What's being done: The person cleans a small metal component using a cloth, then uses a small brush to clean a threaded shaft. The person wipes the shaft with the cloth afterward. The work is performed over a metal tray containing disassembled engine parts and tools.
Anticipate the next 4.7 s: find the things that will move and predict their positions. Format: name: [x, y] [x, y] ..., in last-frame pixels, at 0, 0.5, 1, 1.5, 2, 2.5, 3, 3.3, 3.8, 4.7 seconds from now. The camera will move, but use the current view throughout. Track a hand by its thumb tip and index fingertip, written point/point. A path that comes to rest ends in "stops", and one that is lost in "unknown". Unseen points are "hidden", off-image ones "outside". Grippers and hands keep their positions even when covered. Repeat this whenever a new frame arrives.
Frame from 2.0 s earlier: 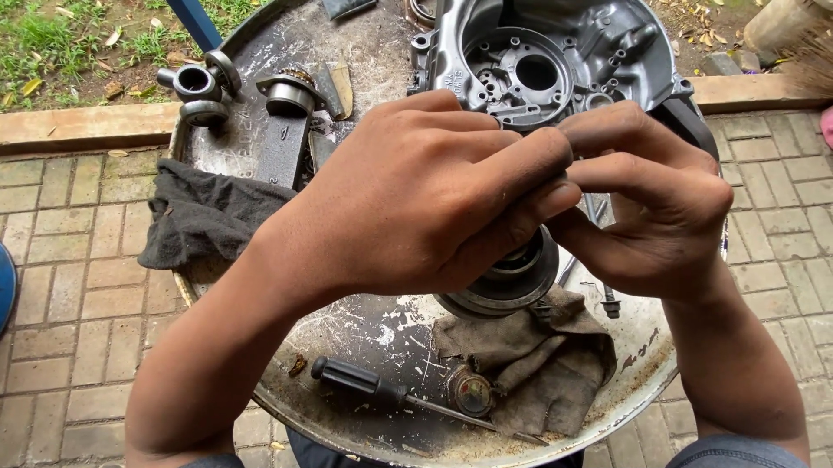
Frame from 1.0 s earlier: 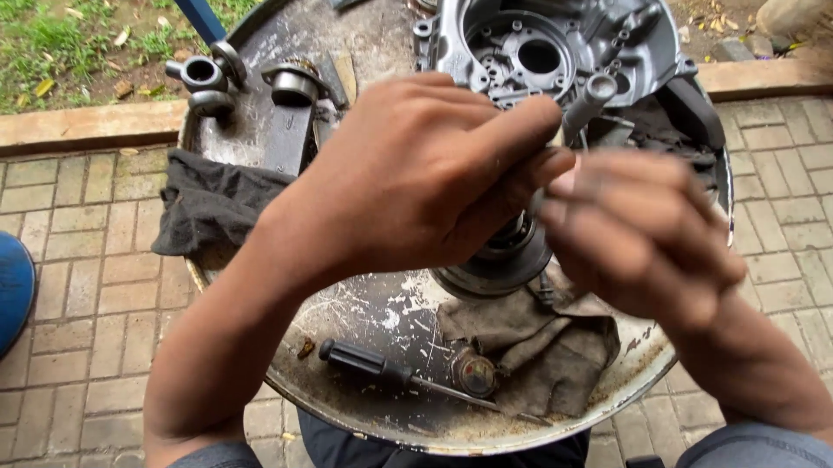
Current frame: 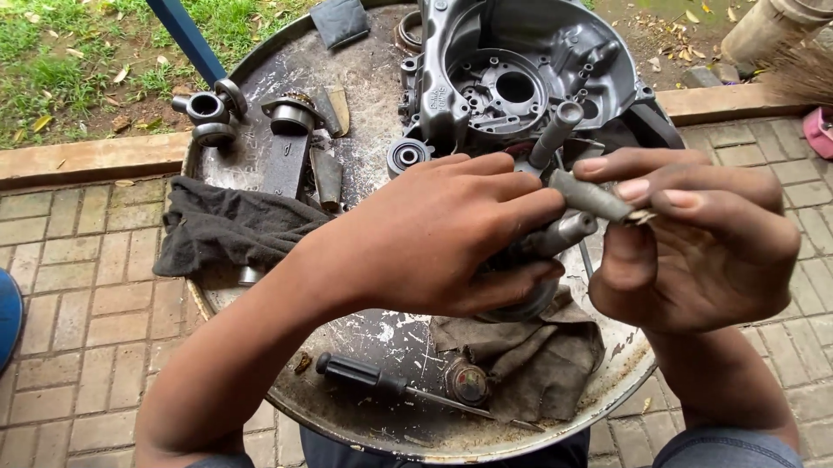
steel crankshaft with threaded end: [518, 251] [513, 235] [502, 214] [509, 217] [508, 212] [510, 219] [522, 223] [516, 226] [489, 199] [489, 219]
small folded piece of gray sandpaper: [592, 198] [584, 220] [535, 191] [529, 213] [545, 182] [524, 206] [562, 190] [566, 191] [566, 119] [524, 209]
left hand: [551, 278]/[542, 231] [531, 266]/[525, 216] [530, 234]/[512, 191] [534, 241]/[522, 197] [530, 228]/[513, 190] [549, 244]/[521, 197] [545, 247]/[527, 202] [539, 246]/[528, 200] [516, 211]/[490, 192] [513, 248]/[503, 207]
right hand: [633, 216]/[684, 199] [574, 233]/[604, 238] [541, 223]/[556, 209] [540, 236]/[547, 219] [549, 223]/[563, 196] [535, 233]/[543, 210] [569, 218]/[586, 209] [578, 206]/[601, 203] [584, 123]/[597, 118] [539, 239]/[546, 242]

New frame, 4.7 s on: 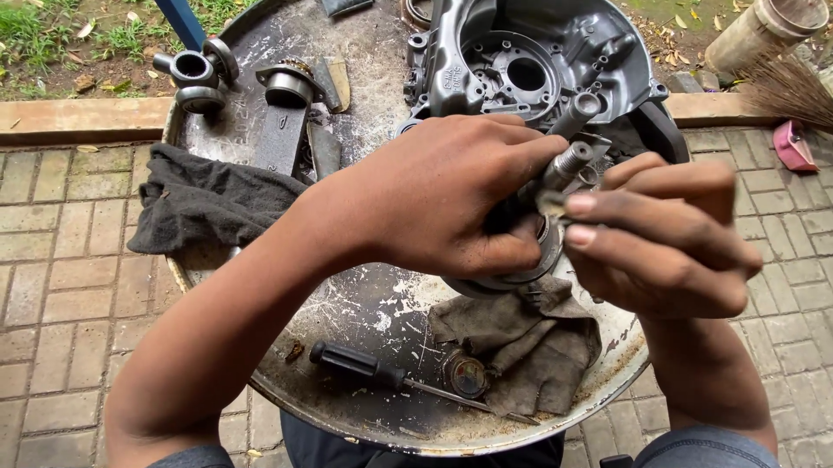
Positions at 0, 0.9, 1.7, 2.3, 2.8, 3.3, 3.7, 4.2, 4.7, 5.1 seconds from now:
steel crankshaft with threaded end: [513, 212] [518, 209] [522, 214] [517, 222] [513, 223] [509, 234] [510, 239] [507, 238] [496, 236] [503, 233]
small folded piece of gray sandpaper: [552, 204] [574, 185] [571, 195] [584, 211] [562, 222] [582, 229] [551, 249] [576, 237] [522, 252] [563, 233]
left hand: [538, 244]/[528, 200] [534, 241]/[528, 190] [547, 244]/[533, 193] [539, 256]/[540, 212] [532, 264]/[532, 224] [523, 272]/[530, 227] [532, 280]/[542, 242] [525, 279]/[543, 239] [521, 277]/[530, 238] [513, 266]/[535, 234]
right hand: [565, 236]/[572, 239] [571, 222]/[579, 228] [570, 227]/[576, 232] [582, 234]/[589, 243] [564, 259]/[563, 258] [569, 259]/[581, 264] [558, 272]/[563, 272] [572, 267]/[583, 270] [544, 277]/[543, 278] [552, 269]/[563, 265]

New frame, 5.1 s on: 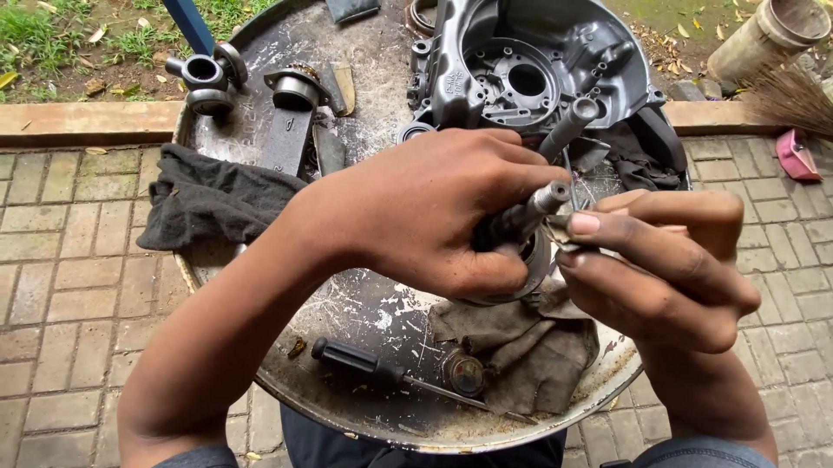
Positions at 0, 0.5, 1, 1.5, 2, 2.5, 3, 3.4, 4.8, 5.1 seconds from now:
steel crankshaft with threaded end: [500, 230] [502, 212] [501, 206] [505, 205] [505, 205] [499, 206] [496, 207] [498, 210] [528, 236] [522, 231]
small folded piece of gray sandpaper: [560, 231] [540, 218] [544, 201] [547, 194] [524, 211] [520, 213] [525, 205] [521, 218] [575, 141] [577, 138]
left hand: [509, 263]/[531, 231] [522, 252]/[522, 224] [517, 237]/[523, 216] [521, 236]/[526, 204] [526, 235]/[542, 198] [532, 240]/[523, 194] [535, 246]/[523, 205] [524, 249]/[519, 200] [533, 268]/[559, 231] [559, 266]/[563, 219]
right hand: [549, 266]/[559, 263] [554, 266]/[550, 249] [550, 249]/[545, 236] [554, 228]/[555, 227] [551, 237]/[546, 230] [549, 239]/[547, 229] [554, 225]/[604, 236] [555, 217]/[596, 223] [586, 143]/[605, 141] [591, 146]/[613, 139]

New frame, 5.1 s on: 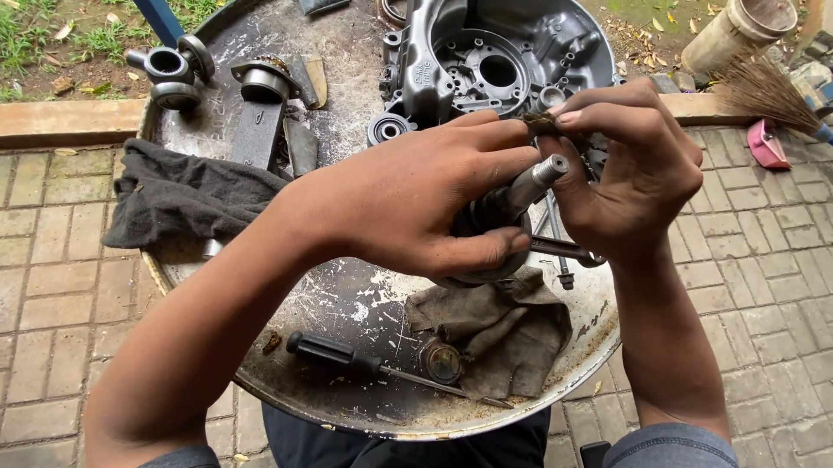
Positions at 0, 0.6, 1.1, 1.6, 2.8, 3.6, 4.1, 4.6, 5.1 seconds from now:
steel crankshaft with threaded end: [488, 213] [469, 191] [499, 235] [509, 285] [507, 214] [498, 204] [498, 203] [489, 182] [506, 199]
small folded piece of gray sandpaper: [540, 122] [535, 158] [575, 183] [611, 248] [596, 208] [605, 187] [592, 195] [598, 156] [624, 170]
left hand: [523, 245]/[527, 200] [493, 209]/[487, 191] [505, 266]/[544, 226] [508, 318]/[546, 269] [534, 225]/[533, 182] [521, 213]/[515, 180] [530, 212]/[509, 185] [523, 186]/[495, 167] [531, 208]/[511, 178]
right hand: [554, 129]/[574, 122] [542, 172]/[564, 180] [594, 209]/[597, 183] [591, 295]/[571, 221] [569, 188]/[560, 145] [556, 177]/[557, 161] [556, 174]/[553, 171] [561, 149]/[557, 143] [579, 158]/[575, 148]

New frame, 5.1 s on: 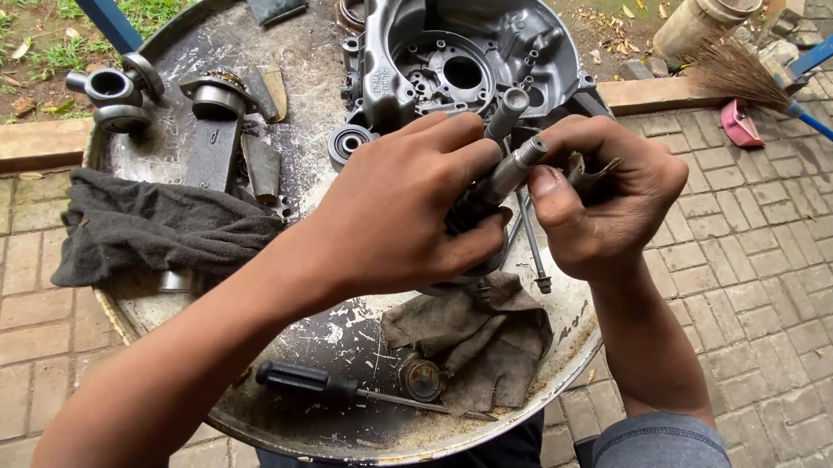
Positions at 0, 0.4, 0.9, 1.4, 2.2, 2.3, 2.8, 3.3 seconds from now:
steel crankshaft with threaded end: [471, 212] [485, 208] [455, 185] [468, 199] [478, 212] [470, 205] [453, 196] [452, 198]
small folded piece of gray sandpaper: [588, 175] [592, 173] [574, 168] [563, 178] [591, 166] [566, 145] [509, 170] [481, 193]
left hand: [497, 219]/[474, 189] [513, 211]/[486, 184] [488, 187]/[457, 169] [501, 197]/[472, 174] [501, 224]/[480, 196] [500, 216]/[477, 188] [485, 211]/[476, 191] [478, 216]/[470, 191]
right hand: [542, 166]/[537, 155] [549, 163]/[542, 156] [521, 145]/[509, 133] [517, 156]/[510, 153] [588, 172]/[595, 139] [566, 155]/[580, 138] [516, 168]/[520, 169] [485, 189]/[495, 190]

